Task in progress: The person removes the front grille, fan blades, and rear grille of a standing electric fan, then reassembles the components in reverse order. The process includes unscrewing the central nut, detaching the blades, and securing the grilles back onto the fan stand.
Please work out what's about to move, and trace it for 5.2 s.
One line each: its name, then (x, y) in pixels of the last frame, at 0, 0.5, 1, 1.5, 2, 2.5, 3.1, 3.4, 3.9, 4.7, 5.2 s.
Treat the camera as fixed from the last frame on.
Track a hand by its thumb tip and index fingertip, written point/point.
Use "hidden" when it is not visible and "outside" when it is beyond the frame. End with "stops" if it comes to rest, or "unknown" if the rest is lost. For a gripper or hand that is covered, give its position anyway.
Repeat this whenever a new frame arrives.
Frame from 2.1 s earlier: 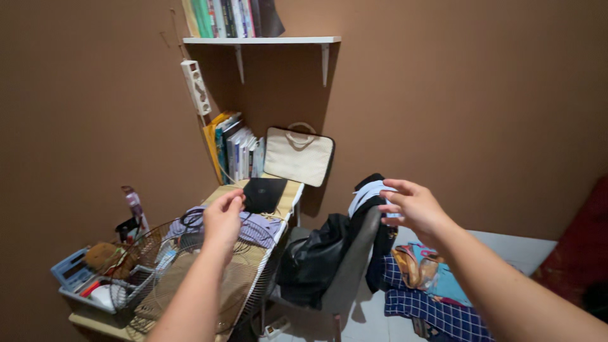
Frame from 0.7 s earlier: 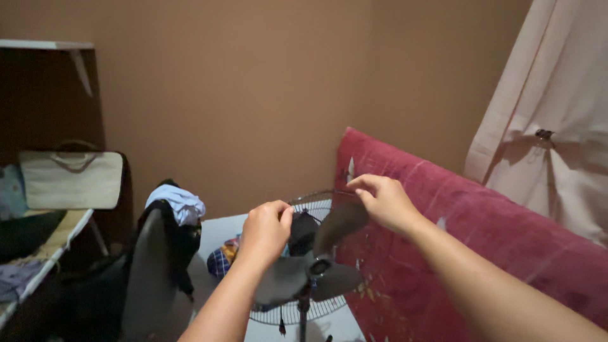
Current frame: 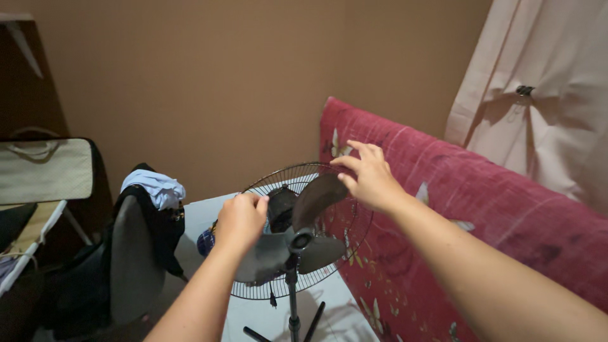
gray three-blade fan propeller: (301, 239) (301, 239) (301, 239) (285, 236) (285, 233) (286, 234) (286, 231) (285, 234) stops
small black blade cap nut: (301, 241) (301, 241) (299, 233) (289, 240) stops
left hand: (266, 198)/(261, 203) (286, 222)/(267, 231) (301, 234)/(288, 244) (293, 234)/(290, 247) (293, 234)/(284, 244) (295, 241)/(286, 246) (294, 239)/(284, 246) (287, 235)/(294, 247) (290, 232)/(291, 249) (293, 254)/(287, 237) (292, 257)/(284, 238)
right hand: (341, 179)/(335, 164) (329, 181)/(319, 168) (324, 177)/(313, 167) (326, 176)/(324, 171) stops

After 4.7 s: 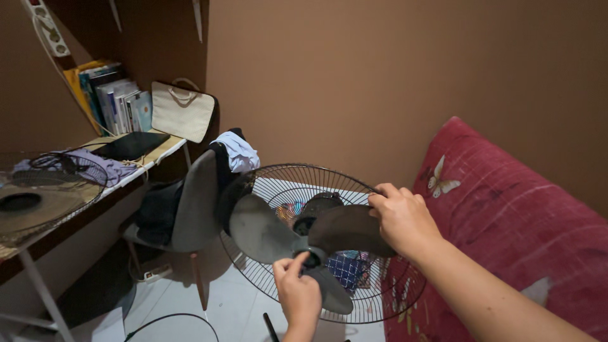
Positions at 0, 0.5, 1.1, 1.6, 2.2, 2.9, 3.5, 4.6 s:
left hand: (303, 277)/(306, 255) (303, 280)/(304, 255) (303, 257)/(305, 259) (308, 253)/(298, 256) (297, 250)/(302, 257) (305, 253)/(295, 256) (298, 256)/(303, 263) (294, 255)/(301, 259)
right hand: (373, 213)/(372, 203) (373, 213)/(371, 205) (375, 215)/(372, 208) (374, 216)/(370, 206) (373, 221)/(367, 210) (375, 226)/(371, 217) stops

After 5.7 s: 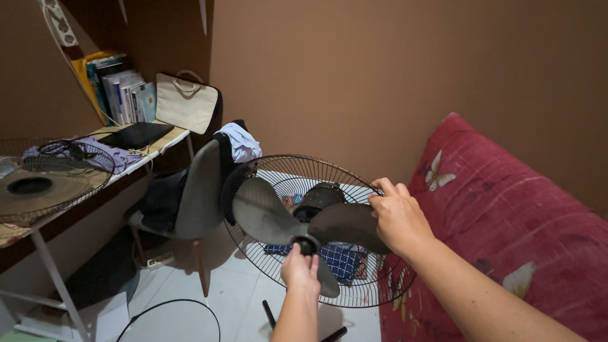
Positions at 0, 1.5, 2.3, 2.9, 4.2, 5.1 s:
gray three-blade fan propeller: (305, 240) (305, 230) (308, 240) (272, 258) outside (1, 129)
small black blade cap nut: (305, 247) hidden hidden hidden hidden outside
left hand: (295, 244)/(301, 244) (308, 233)/(309, 230) (314, 242)/(314, 241) (280, 263)/(277, 240) outside outside
right hand: (376, 214)/(373, 210) (341, 237)/(329, 209) (331, 246)/(330, 245) (300, 228)/(283, 212) (27, 153)/(37, 150) (97, 142)/(103, 144)

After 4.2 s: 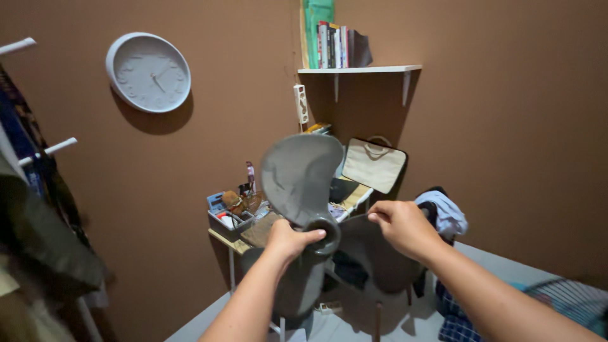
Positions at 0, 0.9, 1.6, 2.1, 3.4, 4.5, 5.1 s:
gray three-blade fan propeller: (321, 236) (308, 195) (286, 215) (287, 227) (292, 217) stops
small black blade cap nut: hidden (266, 192) (270, 203) (278, 215) hidden hidden hidden
left hand: (324, 233)/(310, 223) (265, 184)/(268, 189) (267, 194)/(271, 199) (274, 203)/(280, 209) (326, 143)/(333, 152) (593, 224)/(602, 229) (595, 267)/(573, 243)
right hand: (371, 216)/(371, 213) (338, 195)/(340, 197) (315, 217)/(312, 218) (308, 236)/(305, 234) (380, 157)/(387, 148) outside outside

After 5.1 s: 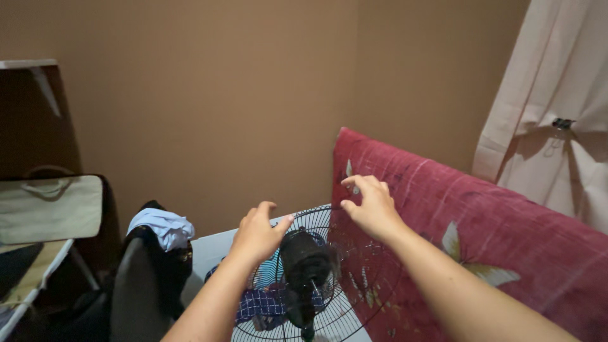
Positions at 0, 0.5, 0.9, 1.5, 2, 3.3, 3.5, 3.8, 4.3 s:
black grille locking ring: (312, 276) (312, 276) (312, 276) (305, 271) stops
left hand: (291, 217)/(273, 205) (308, 213)/(301, 205) (311, 261)/(299, 267) (315, 260)/(300, 283) (311, 260)/(298, 282) (309, 262)/(297, 283) (310, 262)/(307, 281) (314, 265)/(308, 279) (319, 265)/(294, 279)
right hand: (344, 204)/(346, 184) (323, 215)/(318, 199) (334, 206)/(316, 197) (341, 208)/(318, 199) (335, 213)/(315, 202) (338, 208)/(314, 200) stops

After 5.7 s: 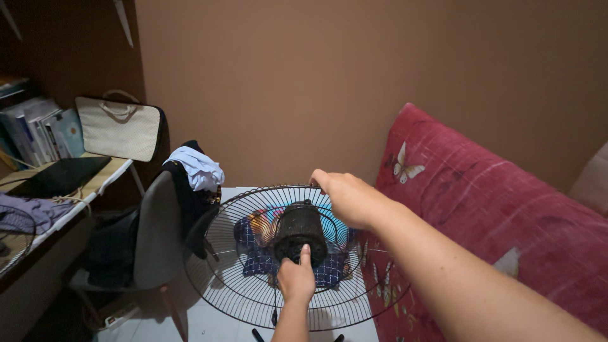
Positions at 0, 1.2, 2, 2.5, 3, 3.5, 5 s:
left hand: (306, 245)/(294, 264) (300, 249)/(312, 262) (312, 255)/(284, 252) (309, 253)/(285, 256) (313, 254)/(280, 256) (285, 257)/(301, 267) (270, 251)/(307, 273)
right hand: (338, 196)/(315, 183) (332, 204)/(329, 184) (316, 213)/(306, 187) (319, 218)/(310, 190) (324, 218)/(313, 193) stops

